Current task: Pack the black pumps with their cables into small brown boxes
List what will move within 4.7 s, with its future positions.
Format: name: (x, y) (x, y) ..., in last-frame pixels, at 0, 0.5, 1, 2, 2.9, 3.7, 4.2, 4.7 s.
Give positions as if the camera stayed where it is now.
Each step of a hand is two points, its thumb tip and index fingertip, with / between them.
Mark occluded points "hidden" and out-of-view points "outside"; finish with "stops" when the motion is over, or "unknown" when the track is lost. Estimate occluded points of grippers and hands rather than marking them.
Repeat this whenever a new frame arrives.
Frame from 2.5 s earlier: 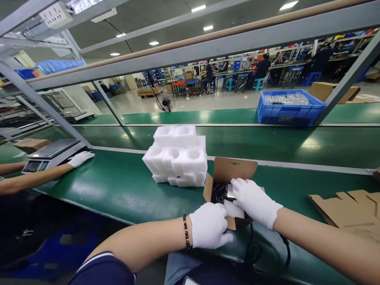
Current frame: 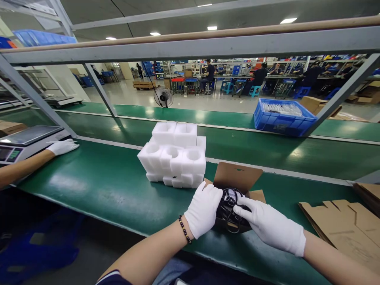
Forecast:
small brown cardboard box: (235, 202) (237, 196) (227, 187) (233, 192) (258, 207) (246, 209) (241, 204) (246, 182)
left hand: (214, 202)/(220, 200) (223, 200)/(230, 187) (223, 201)/(225, 195) (216, 200)/(211, 184) (229, 201)/(233, 195) (219, 205)/(223, 203) (224, 207)/(214, 183) (222, 187)/(219, 178)
right hand: (249, 214)/(235, 212) (238, 213)/(237, 222) (236, 221)/(233, 207) (241, 204)/(224, 196) (248, 211)/(248, 200) (248, 228)/(241, 221) (239, 224)/(234, 220) (234, 207)/(236, 193)

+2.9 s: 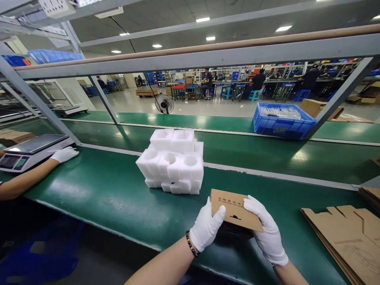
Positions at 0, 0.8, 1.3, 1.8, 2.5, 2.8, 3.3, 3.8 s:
small brown cardboard box: (235, 214) (231, 215) (227, 211) (233, 188) (223, 140) (224, 146) stops
flat cardboard box blank: (350, 241) (350, 241) (350, 241) (350, 241) (350, 241) (350, 241) outside hidden
left hand: (224, 207)/(229, 201) (216, 211)/(221, 209) (220, 213)/(212, 188) (219, 193)/(217, 184) (233, 207)/(237, 203) (234, 207)/(237, 204) (234, 209)/(235, 207) (264, 230)/(253, 212)
right hand: (246, 217)/(246, 206) (246, 236)/(237, 229) (236, 232)/(230, 227) (233, 213)/(234, 199) (233, 158)/(231, 149) (275, 189)/(294, 183) (304, 213)/(313, 215) (272, 202)/(279, 207)

